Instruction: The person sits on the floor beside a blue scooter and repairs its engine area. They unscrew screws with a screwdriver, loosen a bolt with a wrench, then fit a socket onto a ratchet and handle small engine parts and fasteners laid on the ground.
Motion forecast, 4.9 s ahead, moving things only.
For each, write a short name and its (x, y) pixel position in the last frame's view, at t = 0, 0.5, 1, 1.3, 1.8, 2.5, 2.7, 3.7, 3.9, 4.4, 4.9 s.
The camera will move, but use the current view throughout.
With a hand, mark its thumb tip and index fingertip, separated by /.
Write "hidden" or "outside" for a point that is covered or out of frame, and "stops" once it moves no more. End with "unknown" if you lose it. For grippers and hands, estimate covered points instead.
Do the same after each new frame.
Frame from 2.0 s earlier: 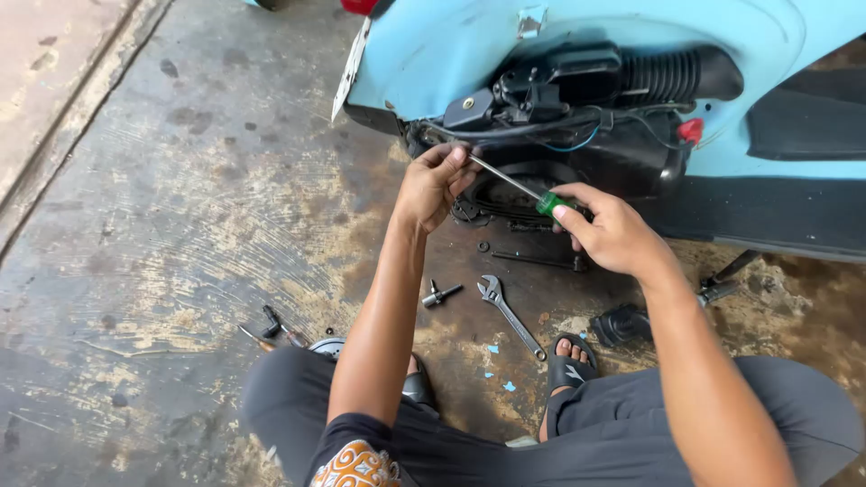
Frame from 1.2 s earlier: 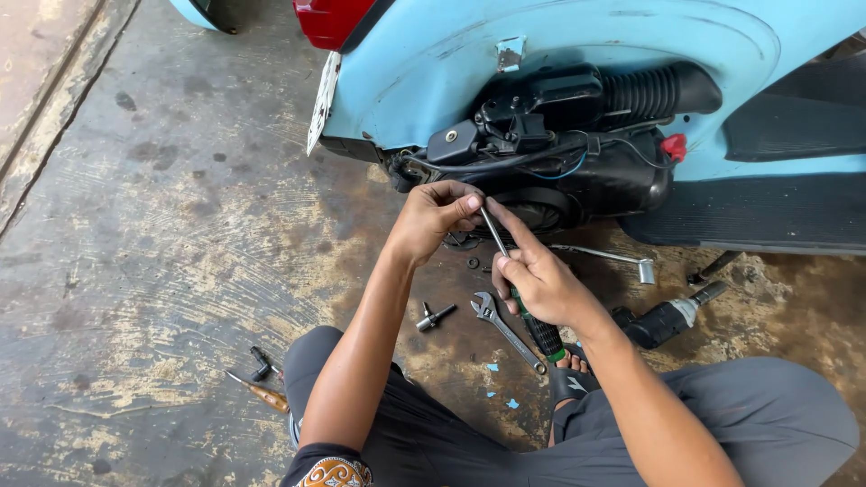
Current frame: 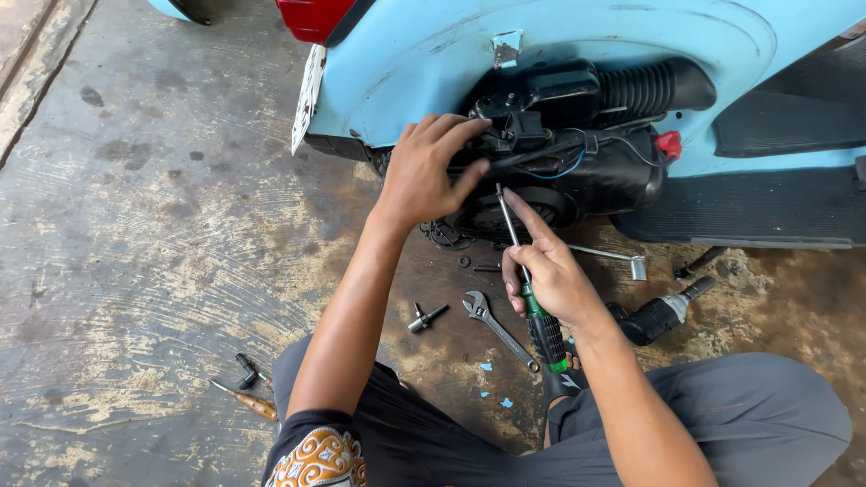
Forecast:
green and black screwdriver: (528, 287) (527, 282) (521, 278) (513, 263) (498, 255) (498, 259) (498, 259) (511, 264) (514, 267) (515, 264) (550, 262)
small metal screw: (498, 188) (503, 181) (496, 177) (494, 169) hidden hidden hidden hidden hidden hidden (532, 150)
black rubber hose: (506, 162) (498, 158) (494, 155) (491, 154) (478, 143) (482, 143) (482, 144) (492, 145) (491, 151) (482, 150) (476, 155)
left hand: (489, 166)/(485, 123) (485, 202)/(470, 122) (491, 201)/(463, 125) (494, 205)/(462, 129) (484, 141)/(497, 130) (475, 162)/(468, 149) (475, 166)/(465, 152) (475, 140)/(496, 126) (483, 142)/(490, 135) (477, 140)/(506, 124) (486, 156)/(495, 124)
right hand: (515, 250)/(503, 189) (517, 243)/(506, 182) (511, 237)/(499, 180) (504, 220)/(497, 165) (492, 208)/(493, 157) (496, 212)/(499, 161) (495, 214)/(500, 165) (502, 219)/(498, 165) (504, 225)/(499, 170) (505, 219)/(497, 165) (544, 216)/(536, 155)

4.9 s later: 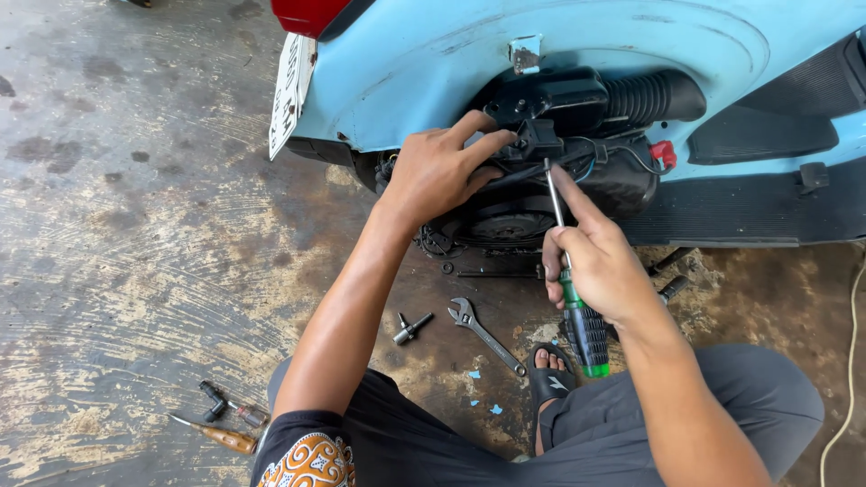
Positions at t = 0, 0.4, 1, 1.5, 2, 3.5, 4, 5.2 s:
green and black screwdriver: (567, 277) (542, 279) (527, 274) (521, 267) (518, 268) (515, 266) (518, 261) (504, 255)
black rubber hose: (514, 176) (517, 165) (515, 164) (509, 163) (511, 160) (504, 153) (497, 155) (492, 158)
left hand: (492, 166)/(507, 135) (501, 146)/(508, 139) (498, 144)/(502, 144) (493, 146)/(502, 145) (494, 163)/(506, 140) (482, 159)/(495, 141) (477, 185)/(460, 151) (493, 200)/(467, 165)
right hand: (561, 231)/(549, 167) (533, 234)/(514, 171) (517, 230)/(506, 174) (512, 226)/(502, 173) (510, 224)/(506, 171) (505, 220)/(500, 165) (510, 219)/(501, 163) (501, 218)/(503, 167)

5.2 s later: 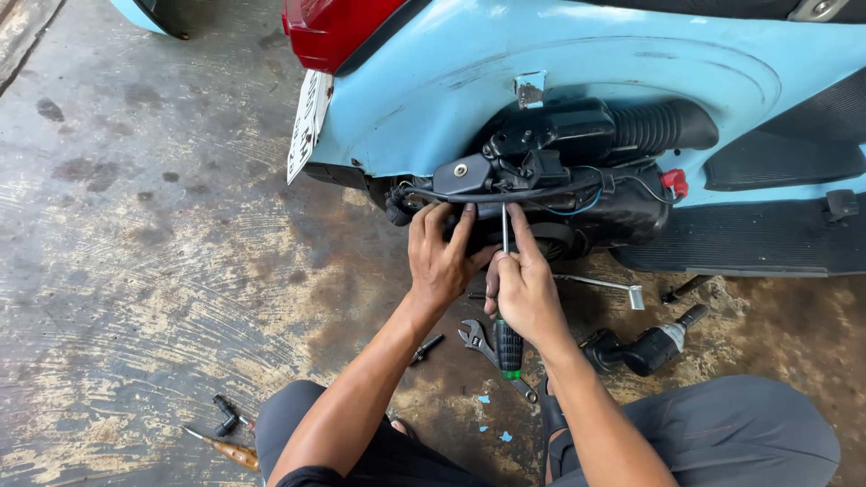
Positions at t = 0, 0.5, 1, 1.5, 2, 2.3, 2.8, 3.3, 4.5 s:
green and black screwdriver: (507, 294) (502, 294) (501, 295) (496, 292) (498, 293) (502, 289) (517, 273) (507, 288) (501, 282)
black rubber hose: (498, 198) (496, 198) (499, 197) (494, 183) (490, 173) (488, 175) (485, 183) stops
left hand: (498, 237)/(473, 203) (495, 235)/(475, 203) (463, 216)/(463, 184) (472, 189)/(468, 175) (468, 175)/(468, 159) (469, 181)/(454, 157) (447, 210)/(465, 249) (458, 212)/(486, 242) (470, 196)/(485, 239)
right hand: (506, 257)/(508, 206) (500, 256)/(509, 204) (501, 249)/(507, 202) (497, 250)/(506, 202) (503, 246)/(512, 195) (503, 243)/(508, 193) (508, 240)/(502, 191) (503, 235)/(507, 188) (499, 225)/(509, 187)

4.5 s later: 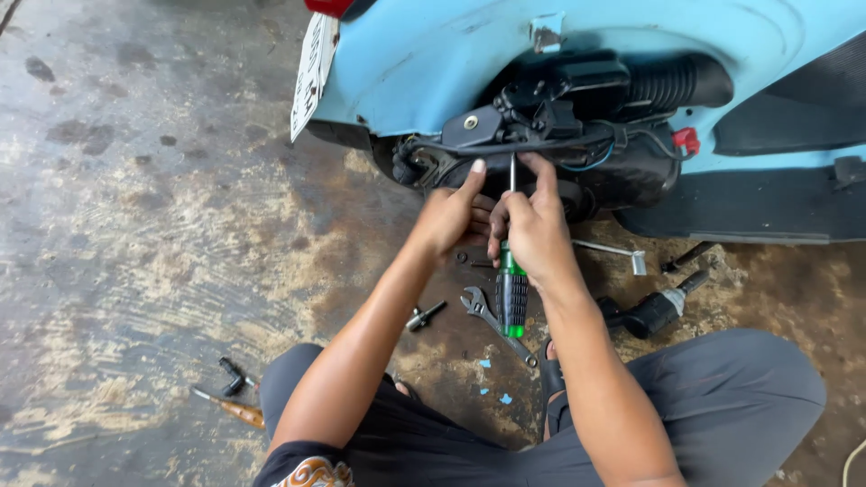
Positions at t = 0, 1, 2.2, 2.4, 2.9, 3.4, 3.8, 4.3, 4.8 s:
black rubber hose: (501, 147) (514, 146) (525, 148) (526, 147) (527, 147) (527, 143) (528, 144) (519, 168) (519, 168)
left hand: (481, 164)/(494, 210) (490, 189)/(484, 149) (496, 152)/(492, 138) (496, 147)/(511, 134) (500, 149)/(502, 135) (498, 143)/(497, 132) (497, 146)/(500, 135) (477, 159)/(472, 135) (509, 275)/(517, 280)
right hand: (512, 193)/(522, 154) (501, 197)/(523, 170) (503, 212)/(505, 171) (504, 211)/(505, 171) (506, 209)/(506, 170) (507, 208)/(502, 168) (507, 205)/(505, 165) (507, 196)/(510, 170) (499, 194)/(505, 179)

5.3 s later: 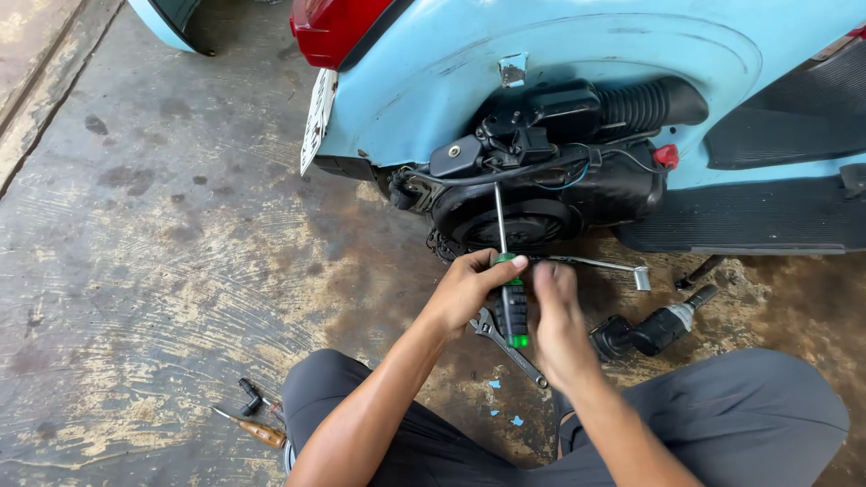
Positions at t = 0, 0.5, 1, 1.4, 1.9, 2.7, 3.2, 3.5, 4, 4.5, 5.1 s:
green and black screwdriver: (507, 265) (504, 261) (504, 263) (510, 253) (512, 246) (514, 250) (511, 254) (509, 253) (505, 256) (506, 255) (511, 255)
left hand: (530, 257)/(510, 279) (501, 220)/(515, 221) (499, 216)/(508, 223) (504, 234)/(526, 235) (509, 232)/(514, 234) (501, 234)/(532, 224) (502, 235)/(525, 227) (503, 234)/(526, 224) (503, 243)/(510, 228) (503, 241)/(507, 219) (509, 239)/(513, 219)
right hand: (540, 268)/(528, 270) (515, 281)/(492, 290) (530, 258)/(492, 266) (533, 245)/(502, 256) (536, 250)/(507, 266) (537, 260)/(499, 275) (527, 271)/(499, 283) (531, 270)/(502, 280) (517, 276)/(502, 283) (540, 267)/(500, 277) (541, 268)/(500, 277)

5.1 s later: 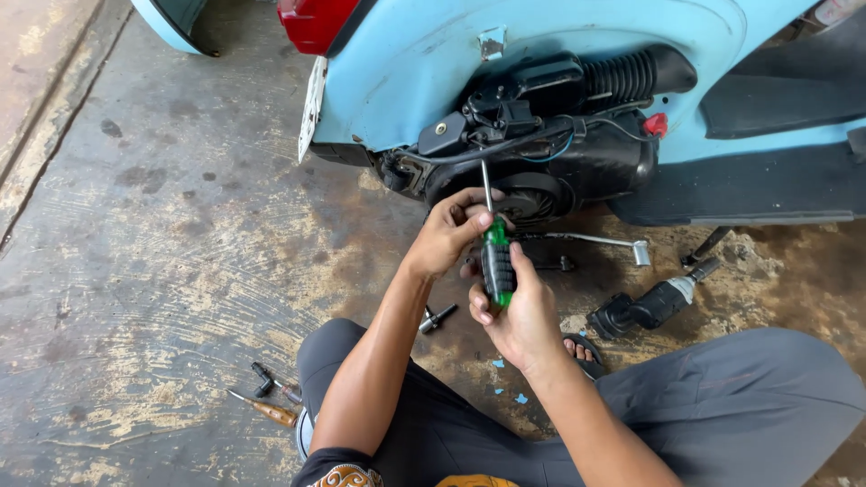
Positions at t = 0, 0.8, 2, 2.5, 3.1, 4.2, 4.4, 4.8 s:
green and black screwdriver: (494, 231) (492, 226) (483, 237) (489, 235) (471, 295) (460, 274) (459, 274) (454, 280)
left hand: (490, 215)/(496, 197) (481, 195)/(500, 184) (475, 195)/(513, 198) (496, 207)/(515, 222) (475, 278)/(470, 291) (454, 263)/(458, 265) stops
right hand: (522, 241)/(483, 253) (499, 239)/(489, 245) (487, 245)/(466, 264) (497, 252)/(482, 264) (462, 317)/(468, 311) (459, 284)/(457, 300) (461, 284)/(454, 299) (454, 285)/(457, 293)

